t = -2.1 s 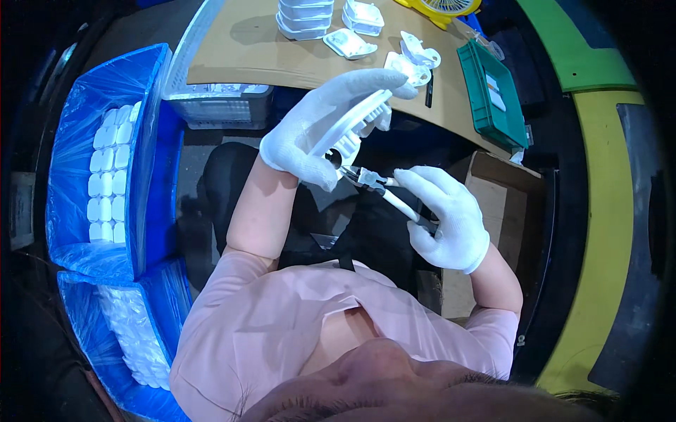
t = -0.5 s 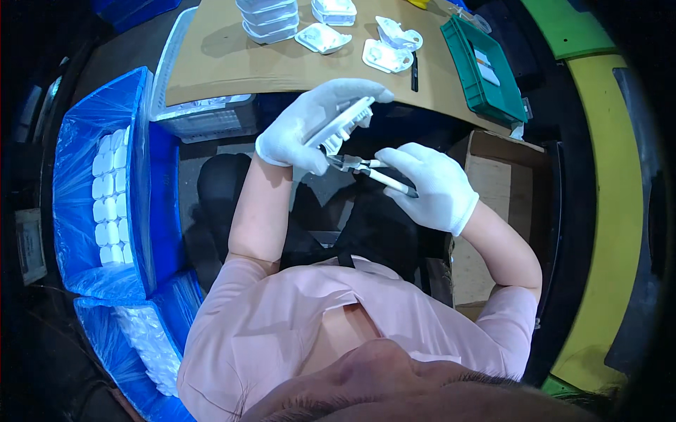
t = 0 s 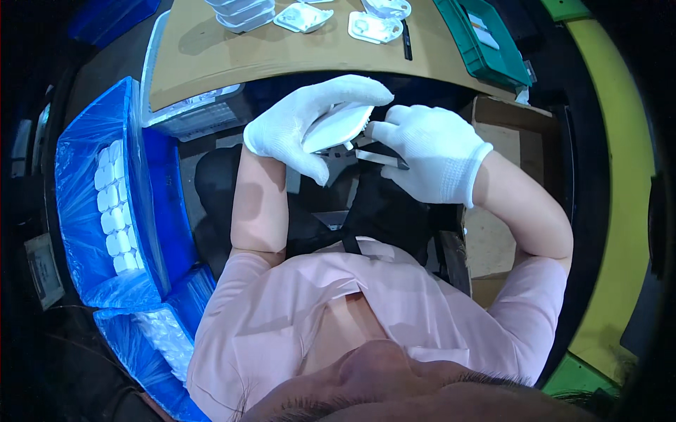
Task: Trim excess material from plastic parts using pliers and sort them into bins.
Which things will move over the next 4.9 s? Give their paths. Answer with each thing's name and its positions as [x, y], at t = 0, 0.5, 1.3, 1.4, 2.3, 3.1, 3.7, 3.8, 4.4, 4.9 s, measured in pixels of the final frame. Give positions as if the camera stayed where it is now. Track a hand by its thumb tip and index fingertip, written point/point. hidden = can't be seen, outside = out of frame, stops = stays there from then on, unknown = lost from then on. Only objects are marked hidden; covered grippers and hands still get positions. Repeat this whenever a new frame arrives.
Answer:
white plastic part with ring tab: [338, 128] [322, 104] [302, 67] [310, 65] [349, 47] [357, 31] stops
cutting pliers: [372, 153] [362, 148] [398, 154] [401, 159] [437, 57] [440, 50] stops
white plastic housing: [303, 18] [303, 18] [303, 18] [303, 18] [303, 18] [303, 18] [303, 18] [305, 23] [301, 31] [304, 34]
left hand: [329, 194]/[386, 97] [311, 160]/[357, 66] [274, 75]/[307, 19] [285, 70]/[310, 22] [354, 50]/[314, 21] [357, 53]/[348, 23] [328, 48]/[316, 28] [325, 46]/[316, 32] [302, 52]/[304, 44] [304, 57]/[306, 47]
right hand: [395, 165]/[381, 135] [387, 167]/[374, 146] [406, 180]/[411, 151] [408, 183]/[413, 156] [429, 73]/[445, 61] [444, 132]/[443, 127] [371, 73]/[374, 56] [378, 64]/[383, 47] [405, 49]/[412, 46] [416, 47]/[422, 44]

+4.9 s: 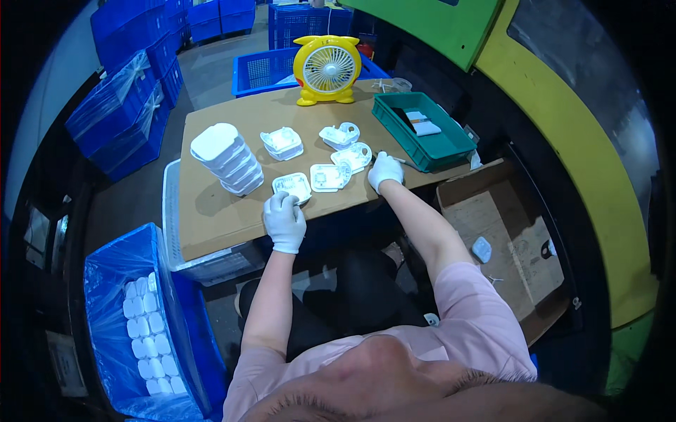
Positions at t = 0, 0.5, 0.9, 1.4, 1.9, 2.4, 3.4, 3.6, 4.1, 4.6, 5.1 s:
white plastic sprue: [493, 281] [493, 281] hidden hidden hidden [508, 273] hidden hidden hidden hidden hidden
white plastic cover: hidden [476, 257] [476, 257] [476, 257] [476, 257] [476, 257] [476, 257] [476, 257] [470, 259] [471, 259] [421, 228]
white plastic cover: hidden [461, 260] [461, 260] [461, 260] [461, 260] [461, 260] [461, 260] [461, 260] [460, 261] [465, 261] [429, 245]
left hand: [296, 207]/[296, 199] [289, 210]/[274, 192] [276, 220]/[256, 205] [285, 236]/[265, 216] [298, 247]/[288, 226] [334, 273]/[330, 269] [338, 271]/[342, 265] [337, 274]/[337, 265] [310, 308]/[299, 298] [323, 302]/[315, 297] [382, 272]/[360, 244]
right hand: [379, 167]/[382, 162] [378, 205]/[382, 185] [473, 271]/[474, 269] [470, 281]/[470, 287] [476, 276]/[473, 279] [520, 273]/[517, 283] [523, 327]/[519, 338] [490, 289]/[497, 276] [458, 272]/[466, 257] [454, 256]/[453, 251] [435, 246]/[435, 228]

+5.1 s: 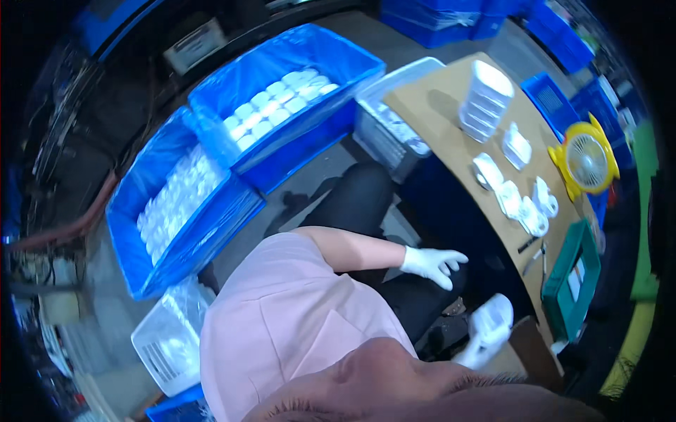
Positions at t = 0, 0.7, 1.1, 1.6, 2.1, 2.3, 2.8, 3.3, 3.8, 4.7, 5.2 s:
white plastic cover: [495, 313] [377, 194] [279, 200] [221, 216] [153, 219] [144, 238] [150, 219] [165, 227] [175, 220] [190, 233] [190, 233]
white plastic cover: [484, 325] [388, 204] [285, 200] [217, 200] [188, 198] [182, 207] [201, 244] [187, 248] stops
left hand: [446, 289]/[463, 259] [392, 230]/[398, 193] [298, 221]/[288, 183] [215, 206]/[220, 200] [153, 230]/[152, 224] [146, 237]/[146, 240] [151, 223]/[151, 226] [163, 226]/[168, 227] [163, 229]/[159, 229] [165, 234]/[164, 236] [172, 243]/[173, 243]
right hand: [480, 334]/[497, 328] [405, 226]/[407, 205] [320, 206]/[301, 180] [250, 182]/[246, 194] [208, 187]/[210, 190] [197, 197]/[204, 194] [208, 241]/[213, 238] [194, 229]/[200, 224] [178, 214]/[183, 213] [202, 222]/[206, 215] [205, 191]/[205, 188]

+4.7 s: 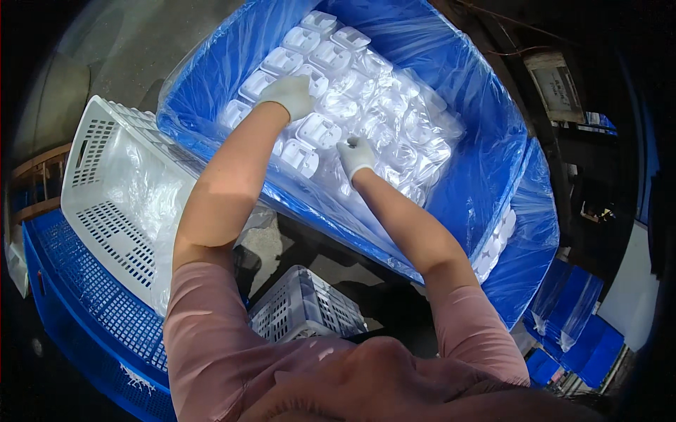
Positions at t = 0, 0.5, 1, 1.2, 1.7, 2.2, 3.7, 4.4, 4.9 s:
small white plastic piece: hidden hidden hidden hidden outside outside hidden [368, 370] hidden
left hand: [309, 97]/[301, 89] [291, 103]/[289, 96] [317, 102]/[318, 91] [340, 106]/[349, 86] [489, 208]/[500, 202] [462, 306]/[468, 302] [355, 388]/[355, 383] [383, 407]/[382, 407] [437, 355]/[440, 348]
right hand: [339, 145]/[349, 142] [424, 234]/[426, 225] [420, 369]/[422, 366] [396, 370]/[397, 365] [382, 398]/[384, 392] outside [286, 417]/[281, 415] [367, 415]/[375, 415] outside

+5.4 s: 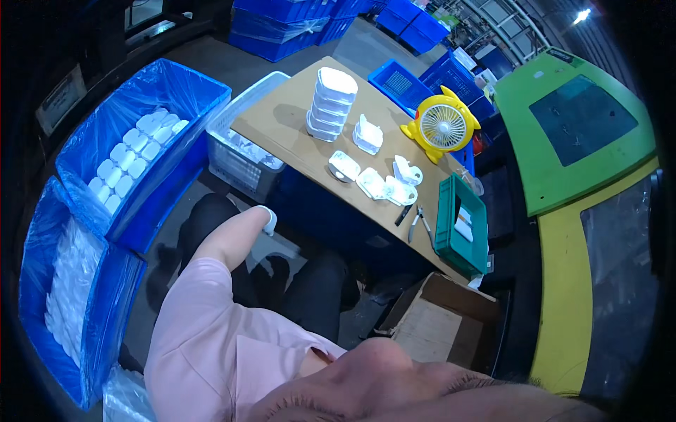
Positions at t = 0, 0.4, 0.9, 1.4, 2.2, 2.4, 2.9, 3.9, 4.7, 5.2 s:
cutting pliers: [419, 222] [419, 222] [419, 222] [419, 222] [419, 219] [418, 225] [331, 252] [311, 256] [331, 253] [415, 213]
white plastic part with ring tab: hidden hidden [428, 289] [314, 233] [304, 215] [300, 211] [301, 220] [302, 224] [299, 216] [301, 211]
left hand: [263, 237]/[263, 227] [270, 241]/[273, 229] [299, 271]/[305, 251] [305, 228]/[327, 229] [300, 199]/[322, 201] [296, 196]/[320, 195] [300, 212]/[325, 201] [313, 232]/[330, 212] [311, 209]/[317, 197] [307, 196]/[316, 197]
right hand: [378, 366]/[380, 369] [375, 353]/[377, 352] [408, 303]/[413, 301] [313, 259]/[321, 254] [408, 227]/[430, 220] [412, 228]/[427, 227] [344, 273]/[345, 244] [323, 276]/[324, 254] [344, 271]/[345, 253] [405, 213]/[422, 210]

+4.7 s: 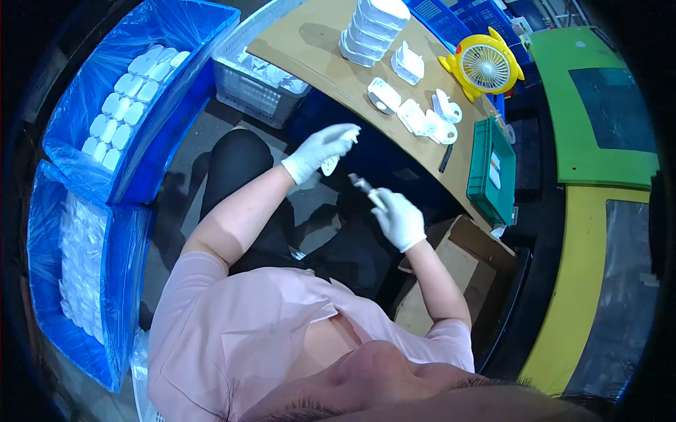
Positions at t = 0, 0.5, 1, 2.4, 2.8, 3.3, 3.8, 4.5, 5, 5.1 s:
cutting pliers: [370, 192] [453, 155] hidden [467, 174] stops
black trimming knife: [446, 158] hidden hidden [325, 246] [327, 243] [335, 255] stops
white plastic part with ring tab: [338, 151] [337, 144] [339, 144] [331, 208] [329, 205] [323, 227] stops
left hand: [348, 142]/[354, 128] [343, 127]/[352, 127] [343, 124]/[353, 123] [327, 228]/[338, 169] [311, 203]/[342, 176] [301, 166]/[349, 199] [308, 174]/[348, 207] [314, 178]/[351, 208] stops
right hand: [378, 209]/[381, 190] [442, 152]/[460, 152] [441, 152]/[448, 153] [330, 259]/[328, 237] [331, 260]/[329, 236] [339, 264]/[336, 242] [336, 265]/[328, 247] [336, 266]/[329, 246] [334, 265]/[324, 244] [332, 264]/[323, 243]

